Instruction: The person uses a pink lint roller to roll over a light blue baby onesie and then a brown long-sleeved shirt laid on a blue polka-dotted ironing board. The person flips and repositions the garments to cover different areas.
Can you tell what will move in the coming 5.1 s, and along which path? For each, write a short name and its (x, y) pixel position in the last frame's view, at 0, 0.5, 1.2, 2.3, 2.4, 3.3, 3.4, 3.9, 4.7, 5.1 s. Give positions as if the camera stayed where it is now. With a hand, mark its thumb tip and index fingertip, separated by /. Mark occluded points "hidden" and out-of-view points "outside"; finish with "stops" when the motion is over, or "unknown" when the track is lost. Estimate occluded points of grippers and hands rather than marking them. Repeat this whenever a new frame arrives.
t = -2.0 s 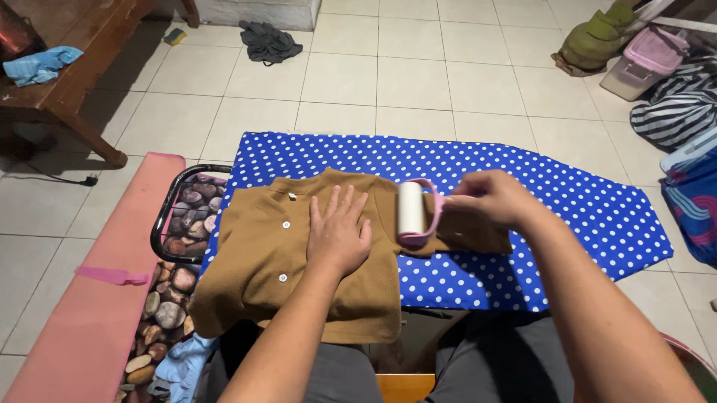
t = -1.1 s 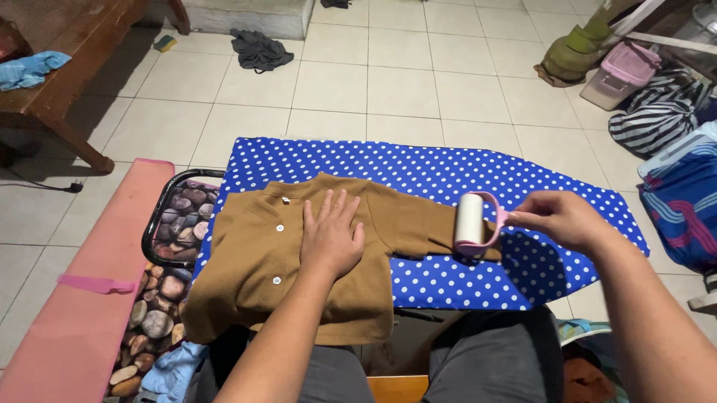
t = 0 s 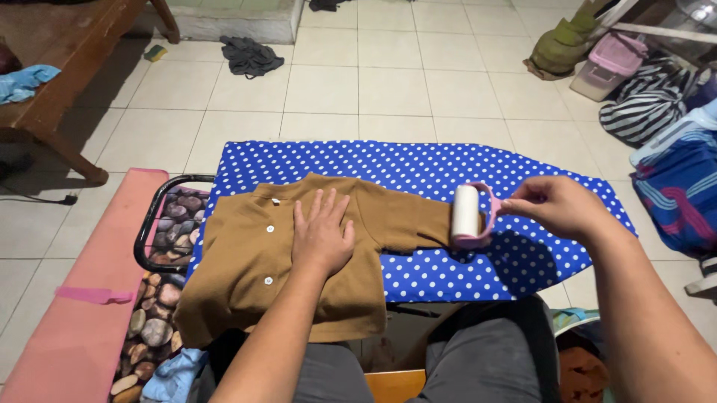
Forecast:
pink lint roller: (475, 214) (464, 218) (397, 211) (422, 210) (421, 210) (502, 223) (503, 221) (378, 217) (494, 226) (409, 210)
right hand: (500, 207)/(514, 211) (489, 211)/(498, 214) (418, 201)/(430, 203) (446, 201)/(457, 206) (447, 203)/(458, 206) (532, 220)/(539, 224) (535, 218)/(545, 222) (400, 207)/(415, 209) (526, 224)/(533, 226) (432, 202)/(444, 204)

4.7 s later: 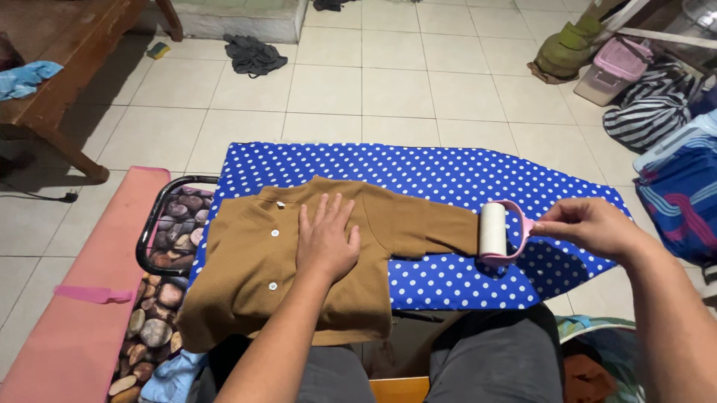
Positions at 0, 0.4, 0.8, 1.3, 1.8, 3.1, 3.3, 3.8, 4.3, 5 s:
pink lint roller: (503, 231) (418, 214) (420, 214) (503, 222) (402, 215) (455, 220) (410, 216) (404, 214) (503, 226) (377, 209)
right hand: (536, 229)/(543, 231) (440, 207)/(453, 208) (446, 208)/(456, 211) (529, 219)/(546, 220) (425, 207)/(438, 207) (478, 215)/(492, 213) (433, 210)/(446, 211) (427, 208)/(438, 209) (531, 223)/(542, 225) (398, 202)/(413, 205)

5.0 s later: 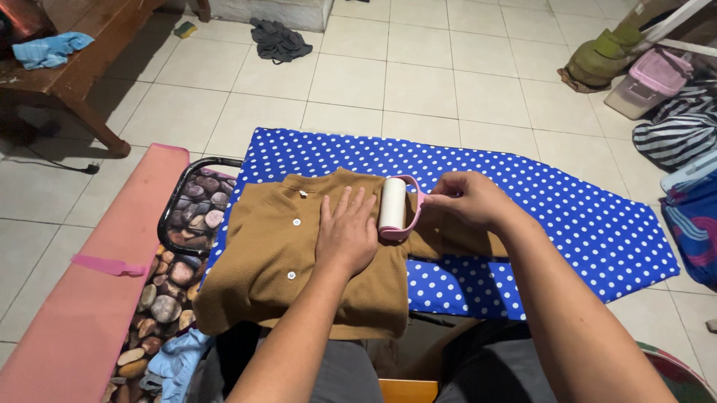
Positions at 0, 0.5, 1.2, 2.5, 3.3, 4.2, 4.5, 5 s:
pink lint roller: (402, 206) (492, 227) (473, 223) (530, 239) (406, 204) (511, 231) (439, 211) (445, 215)
right hand: (425, 201)/(440, 205) (523, 229)/(527, 231) (500, 222)/(506, 224) (566, 242)/(568, 246) (427, 202)/(442, 204) (544, 231)/(547, 237) (466, 210)/(474, 214) (472, 216)/(478, 219)

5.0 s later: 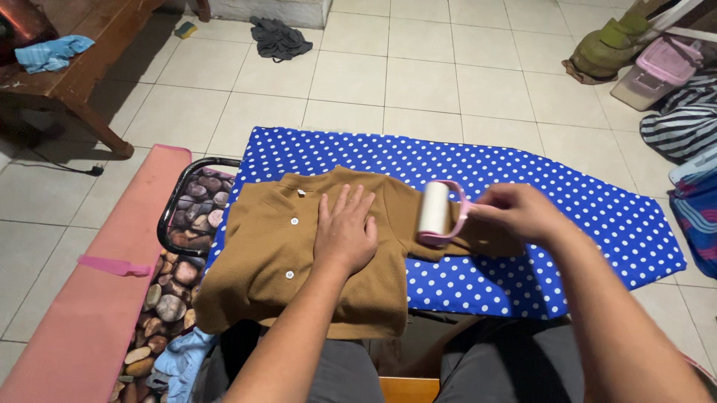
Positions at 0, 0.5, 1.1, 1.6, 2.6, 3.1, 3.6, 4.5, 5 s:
pink lint roller: (445, 212) (544, 240) (409, 200) (494, 222) (397, 200) (470, 231) (519, 238) (471, 208) (471, 206)
right hand: (472, 212)/(479, 215) (581, 242)/(586, 246) (432, 199)/(444, 201) (524, 225)/(532, 228) (418, 197)/(432, 202) (496, 235)/(500, 237) (545, 264)/(545, 255) (482, 237)/(489, 224) (480, 235)/(487, 220)

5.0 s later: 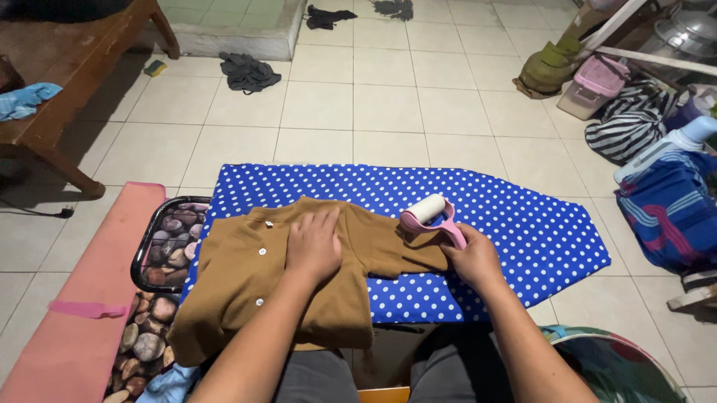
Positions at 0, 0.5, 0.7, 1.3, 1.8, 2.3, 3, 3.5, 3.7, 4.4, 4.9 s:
pink lint roller: (431, 219) (433, 219) (444, 209) (538, 23) (459, 229) (462, 212) (466, 246) (392, 230) (428, 244) (385, 241) (455, 260)
brown long-sleeved shirt: (290, 274) (290, 273) (298, 269) (340, 103) (353, 206) (351, 210) (353, 217) (347, 215) stops
left hand: (335, 239)/(335, 209) (330, 221)/(325, 209) (322, 209)/(317, 203) (298, 10)/outside (330, 255)/(330, 251) (331, 269)/(339, 258) (342, 278)/(339, 275) (345, 263)/(341, 243) (346, 263)/(343, 237) stops
right hand: (441, 246)/(447, 231) (441, 248)/(450, 246) (453, 245)/(457, 236) (525, 90)/(531, 79) (493, 256)/(489, 247) (478, 240)/(486, 231) (480, 270)/(492, 264) (417, 256)/(415, 240) (462, 258)/(456, 243) (411, 246)/(409, 236) (485, 267)/(482, 257)

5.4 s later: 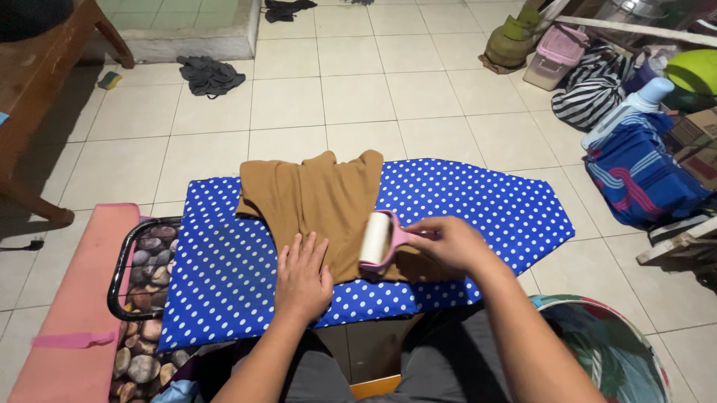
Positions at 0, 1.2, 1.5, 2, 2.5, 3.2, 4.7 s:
pink lint roller: (384, 240) (448, 250) (462, 252) (365, 240) (414, 258) (423, 253) (387, 262)
right hand: (405, 241)/(407, 232) (481, 253)/(477, 244) (496, 259)/(492, 252) (388, 240)/(390, 233) (443, 261)/(441, 254) (454, 255)/(450, 246) (407, 275)/(412, 268)

